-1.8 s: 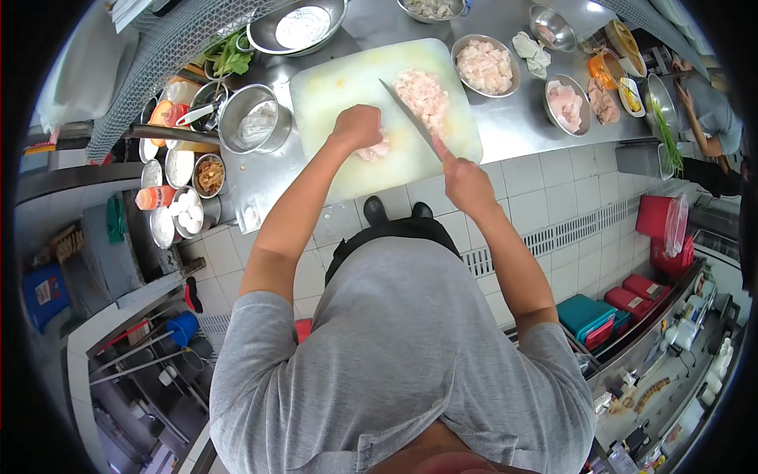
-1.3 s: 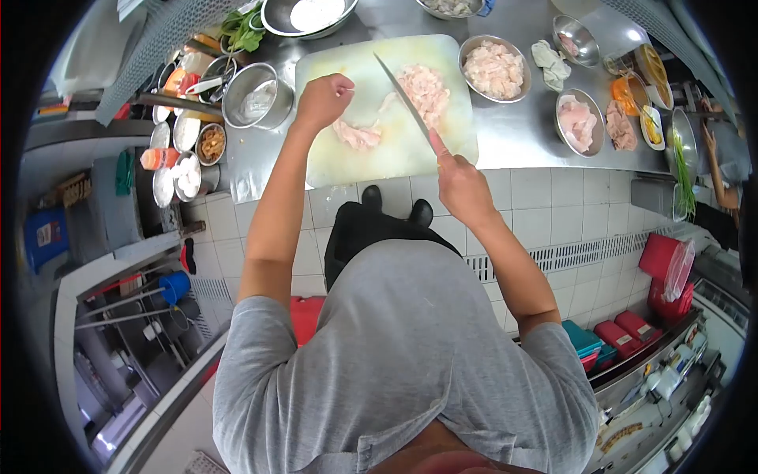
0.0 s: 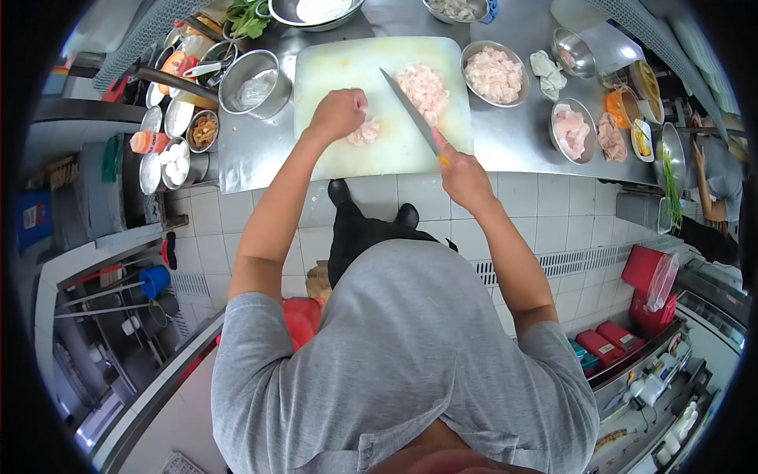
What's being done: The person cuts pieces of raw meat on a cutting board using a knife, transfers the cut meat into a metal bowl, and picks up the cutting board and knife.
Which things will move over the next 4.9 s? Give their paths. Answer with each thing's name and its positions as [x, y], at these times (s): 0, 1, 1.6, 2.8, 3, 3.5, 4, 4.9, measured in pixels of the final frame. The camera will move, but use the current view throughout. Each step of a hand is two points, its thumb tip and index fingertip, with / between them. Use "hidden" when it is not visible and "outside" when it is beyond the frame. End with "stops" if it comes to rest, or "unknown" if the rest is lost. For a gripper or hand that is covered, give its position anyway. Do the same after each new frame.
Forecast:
chef's knife with orange handle: [426, 132] [418, 118] [412, 139] [415, 140] [404, 135] [394, 152] [413, 153] [419, 137]
small portion of raw meat: [364, 130] [372, 122] [360, 131] [361, 132] [362, 132] [354, 134] [361, 134] [368, 109]
left hand: [362, 113]/[361, 105] [368, 121]/[361, 112] [341, 133]/[341, 121] [339, 125]/[338, 119] [344, 120]/[343, 115] [322, 124]/[321, 118] [341, 139]/[347, 128] [366, 107]/[355, 101]
right hand: [450, 167]/[437, 129] [446, 174]/[433, 125] [447, 183]/[426, 140] [448, 185]/[427, 144] [436, 189]/[420, 142] [431, 196]/[407, 154] [446, 193]/[426, 152] [445, 178]/[433, 138]

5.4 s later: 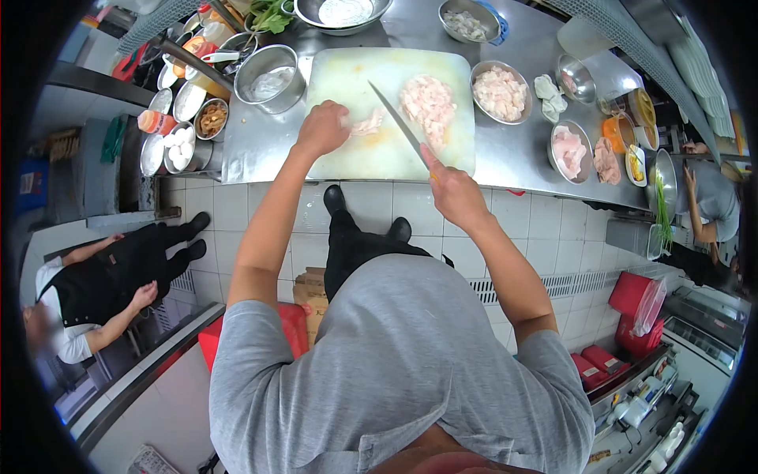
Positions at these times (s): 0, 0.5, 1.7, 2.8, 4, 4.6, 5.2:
chef's knife with orange handle: [415, 142] [410, 131] [392, 137] [422, 142] [413, 141] [530, 119] [474, 130]
large pile of diced raw meat: [429, 104] [429, 104] [429, 104] [429, 104] [401, 111] [514, 90] hidden
small portion of raw meat: [365, 123] [367, 123] [370, 126] [370, 126] [370, 126] [370, 126] [397, 90]
left hand: [344, 124]/[343, 111] [349, 131]/[346, 116] [347, 143]/[340, 139] [348, 159]/[336, 134] [399, 128]/[393, 82] [510, 99]/[513, 63] [393, 96]/[398, 91]
right hand: [436, 179]/[426, 145] [438, 177]/[423, 134] [421, 187]/[404, 146] [447, 186]/[423, 146] [415, 173]/[421, 133] [532, 145]/[535, 110] [485, 169]/[480, 130]

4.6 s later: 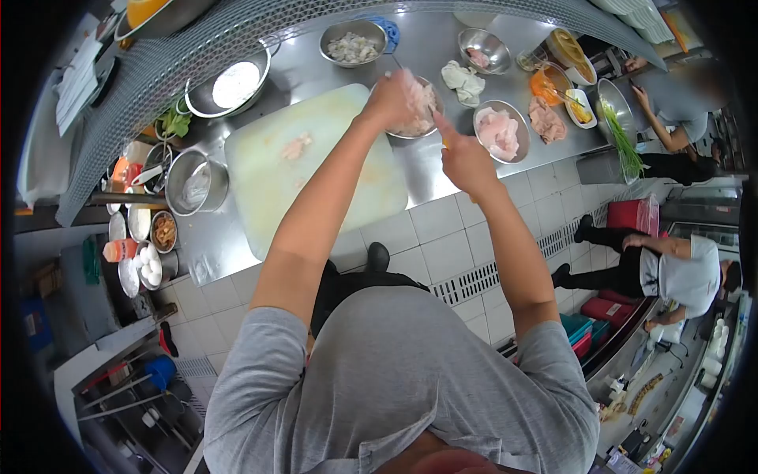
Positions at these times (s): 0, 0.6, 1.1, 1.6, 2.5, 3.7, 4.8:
chef's knife with orange handle: [437, 128] [388, 162] [363, 164] [387, 223] [434, 143] [344, 209] [381, 202]
small portion of raw meat: [295, 147] [308, 147] [314, 187] [320, 199] [407, 100] hidden hidden
left hand: [413, 113]/[404, 72] [304, 157]/[307, 149] [265, 168]/[268, 155] [313, 231]/[301, 188] [399, 112]/[387, 77] [267, 186]/[263, 172] [344, 158]/[339, 138]
right hand: [448, 154]/[439, 116] [412, 194]/[392, 160] [400, 197]/[369, 168] [407, 259]/[400, 220] [437, 168]/[432, 126] [390, 230]/[358, 210] [404, 229]/[398, 190]

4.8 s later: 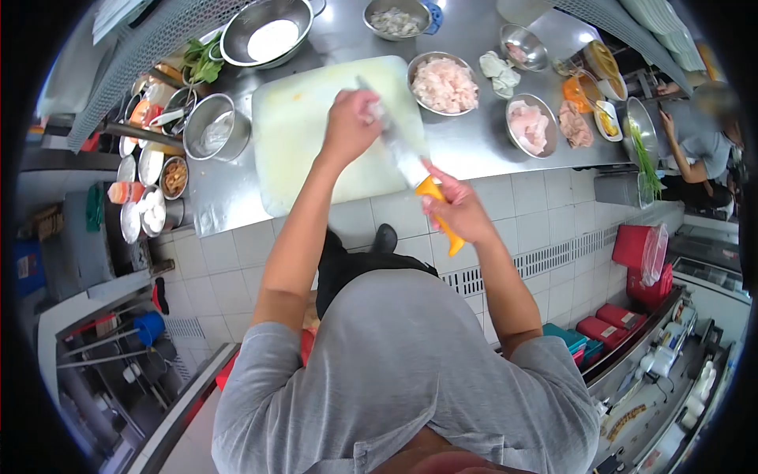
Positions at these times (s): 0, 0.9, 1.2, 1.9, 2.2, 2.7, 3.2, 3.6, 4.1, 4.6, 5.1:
chef's knife with orange handle: [410, 166] [487, 135] [436, 154] [353, 121] [365, 115] [375, 143] [386, 166] [369, 128] [369, 130] [369, 130] [374, 136]
left hand: [377, 119]/[375, 98] [426, 93]/[440, 66] [345, 112]/[346, 94] [248, 196]/[245, 188] [246, 185]/[242, 177] [258, 172]/[256, 163] [250, 182]/[247, 174] [256, 193]/[251, 188] [268, 191]/[265, 192] [257, 172]/[267, 177] [254, 182]/[263, 178]
right hand: [429, 196]/[428, 158] [489, 170]/[496, 135] [451, 189]/[449, 154] [385, 139]/[358, 118] [393, 137]/[371, 115] [411, 172]/[386, 146] [422, 194]/[402, 164] [396, 162]/[387, 135] [418, 140]/[425, 147] [404, 129]/[412, 146] [402, 156]/[413, 159]

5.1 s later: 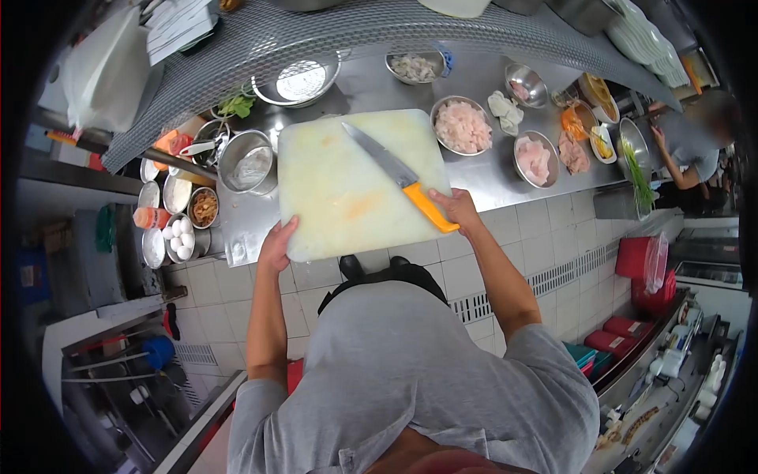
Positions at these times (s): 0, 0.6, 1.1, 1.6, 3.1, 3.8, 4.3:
chef's knife with orange handle: [402, 175] [415, 211] [317, 263] [193, 340] [81, 203] [99, 109] [104, 88]
white plastic cutting board: [364, 182] [373, 213] [295, 279] [195, 372] [83, 226] [95, 135] [94, 113]
left hand: [296, 217]/[300, 213] [307, 284]/[310, 272] [260, 380]/[261, 354] [224, 444]/[217, 422] [74, 269]/[77, 256] [75, 163]/[82, 153] [80, 133]/[85, 131]
right hand: [428, 194]/[435, 195] [451, 220]/[450, 214] [361, 255]/[369, 239] [200, 335]/[206, 320] [86, 224]/[84, 188] [99, 118]/[107, 104] [107, 82]/[108, 83]

